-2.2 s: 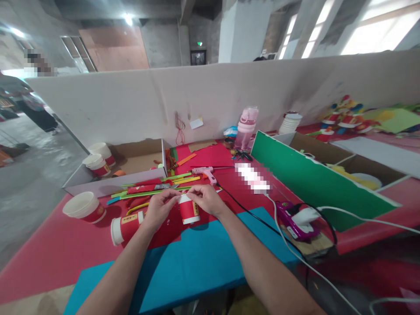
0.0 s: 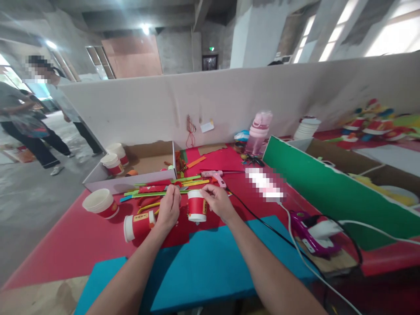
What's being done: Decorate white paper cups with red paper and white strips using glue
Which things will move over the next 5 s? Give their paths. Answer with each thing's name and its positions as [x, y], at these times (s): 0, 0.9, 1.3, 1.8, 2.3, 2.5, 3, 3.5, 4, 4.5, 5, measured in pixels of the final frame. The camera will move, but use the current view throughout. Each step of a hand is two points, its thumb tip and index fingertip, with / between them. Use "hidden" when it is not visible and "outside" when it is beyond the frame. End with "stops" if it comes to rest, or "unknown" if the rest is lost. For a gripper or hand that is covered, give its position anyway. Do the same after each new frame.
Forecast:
white paper cup with red wrap: [197, 206] [194, 191] [196, 188] [196, 189] [193, 190] [187, 186] [199, 194] [194, 192] [83, 188] [96, 202] [96, 202]
white paper cup with red wrap: [140, 226] [140, 226] [140, 226] [140, 226] [140, 226] [140, 226] [140, 226] [140, 226] [140, 226] [140, 226] [206, 193]
left hand: [179, 190]/[179, 198] [184, 194]/[183, 192] [183, 192]/[184, 188] [182, 192]/[181, 185] [190, 200]/[190, 198] [186, 196]/[185, 196] [192, 202]/[191, 198] [184, 197]/[185, 199] [77, 195]/[76, 194] [127, 218]/[138, 211] [202, 193]/[200, 204]
right hand: [201, 190]/[201, 196] [198, 193]/[197, 190] [200, 193]/[199, 193] [200, 193]/[199, 194] [195, 197]/[191, 199] [207, 185]/[203, 186] [194, 205]/[197, 182] [192, 201]/[196, 177] [196, 194]/[197, 178] [194, 196]/[192, 184] unknown

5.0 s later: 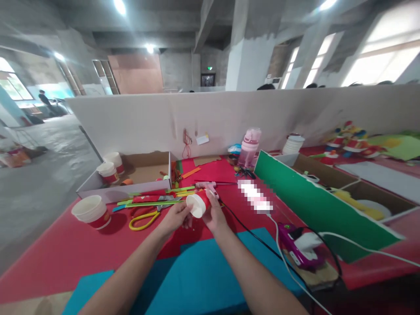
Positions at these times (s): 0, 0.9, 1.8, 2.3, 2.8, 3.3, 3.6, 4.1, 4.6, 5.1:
white paper cup with red wrap: [198, 204] [195, 205] [197, 204] [197, 204] [191, 211] [192, 211] [192, 211] [190, 215] [195, 207] [190, 202]
left hand: [194, 204]/[192, 215] [189, 210]/[185, 221] [188, 206]/[187, 208] [181, 201]/[180, 207] [182, 203]/[182, 204] [177, 198]/[177, 206] [182, 204]/[183, 202] [182, 205]/[181, 210] [179, 202]/[175, 210] [186, 207]/[184, 208]

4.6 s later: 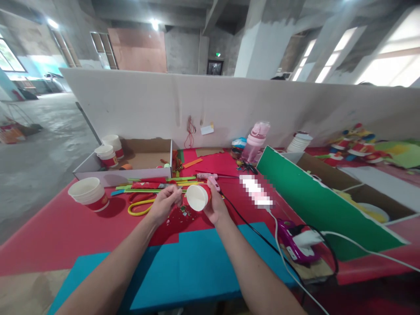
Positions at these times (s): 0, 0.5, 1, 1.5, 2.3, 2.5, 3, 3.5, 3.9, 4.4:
white paper cup with red wrap: [198, 197] [193, 191] [191, 198] [188, 199] [188, 199] [190, 198] [191, 197] [193, 197] [193, 197] [191, 203]
left hand: [181, 190]/[177, 198] [188, 196]/[185, 196] [182, 193]/[184, 200] [180, 191]/[182, 195] [178, 188]/[175, 196] [175, 184]/[174, 192] [181, 190]/[178, 194] [176, 185]/[176, 189] [182, 191]/[182, 191] [180, 198]/[178, 203]
right hand: [207, 181]/[200, 183] [201, 183]/[191, 184] [182, 207]/[188, 184] [181, 207]/[188, 186] [181, 208]/[188, 184] [183, 205]/[188, 183] [183, 202]/[191, 182] [188, 194]/[191, 184] [185, 198]/[191, 185] [184, 206]/[187, 191]

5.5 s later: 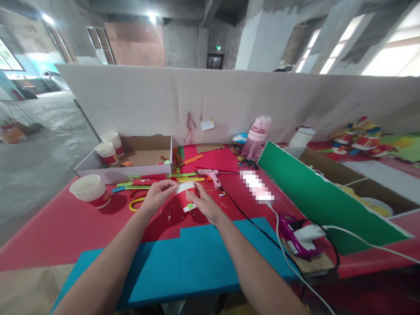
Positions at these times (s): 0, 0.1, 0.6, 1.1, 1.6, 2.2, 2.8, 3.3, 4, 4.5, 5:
white paper cup with red wrap: [188, 196] [186, 194] [189, 195] [188, 194] [188, 194] [188, 195] [190, 197] [193, 192] [182, 201] stops
left hand: [179, 186]/[179, 188] [179, 186]/[179, 188] [185, 192]/[187, 189] [183, 192]/[183, 189] [184, 190]/[184, 188] [182, 186]/[183, 190] [182, 193]/[185, 195] [176, 184]/[178, 183] [179, 189]/[179, 194] [182, 193]/[182, 198] [180, 189]/[179, 194]
right hand: [186, 192]/[190, 180] [185, 198]/[191, 176] [186, 202]/[189, 175] [186, 203]/[189, 176] [184, 203]/[190, 175] [183, 203]/[189, 176] [189, 207]/[187, 181] [186, 198]/[192, 177] [185, 196]/[185, 190] [188, 192]/[188, 195] [190, 192]/[187, 190]

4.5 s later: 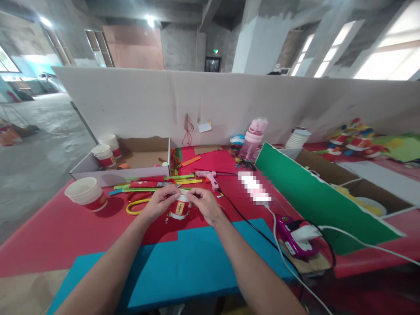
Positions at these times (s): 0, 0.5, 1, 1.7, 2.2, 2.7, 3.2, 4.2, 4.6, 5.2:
white paper cup with red wrap: [180, 205] [180, 205] [178, 209] [180, 209] [173, 198] [175, 180] [187, 179] [174, 184] [181, 186] [180, 184]
left hand: [180, 195]/[180, 200] [177, 191]/[176, 196] [180, 195]/[178, 201] [179, 194]/[178, 197] [169, 184]/[165, 188] [165, 179]/[165, 180] [180, 188]/[176, 189] [166, 180]/[172, 182] [173, 182]/[180, 187] [183, 191]/[185, 194]
right hand: [186, 194]/[185, 197] [187, 194]/[184, 192] [186, 198]/[187, 199] [188, 197]/[187, 198] [189, 191]/[189, 188] [193, 187]/[192, 192] [194, 184]/[196, 189] [182, 197]/[183, 205] [188, 190]/[195, 183] [189, 190]/[192, 190]

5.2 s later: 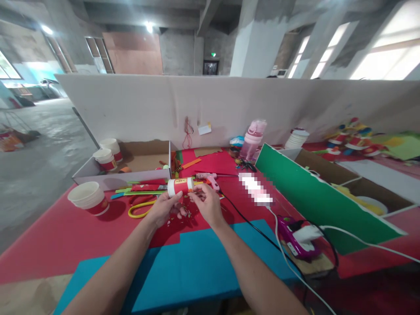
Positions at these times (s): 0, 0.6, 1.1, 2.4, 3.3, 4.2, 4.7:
white paper cup with red wrap: [181, 186] [184, 189] [185, 191] [173, 187] [182, 191] [188, 196] [190, 196]
left hand: [185, 194]/[186, 197] [187, 195]/[187, 197] [191, 196]/[190, 201] [174, 187]/[176, 190] [171, 186]/[176, 188] [181, 194]/[183, 191] [180, 195]/[182, 194]
right hand: [190, 192]/[193, 192] [192, 194]/[195, 194] [201, 196]/[199, 194] [194, 186]/[194, 189] [177, 204]/[188, 177] [180, 204]/[183, 188] [183, 202]/[185, 188]

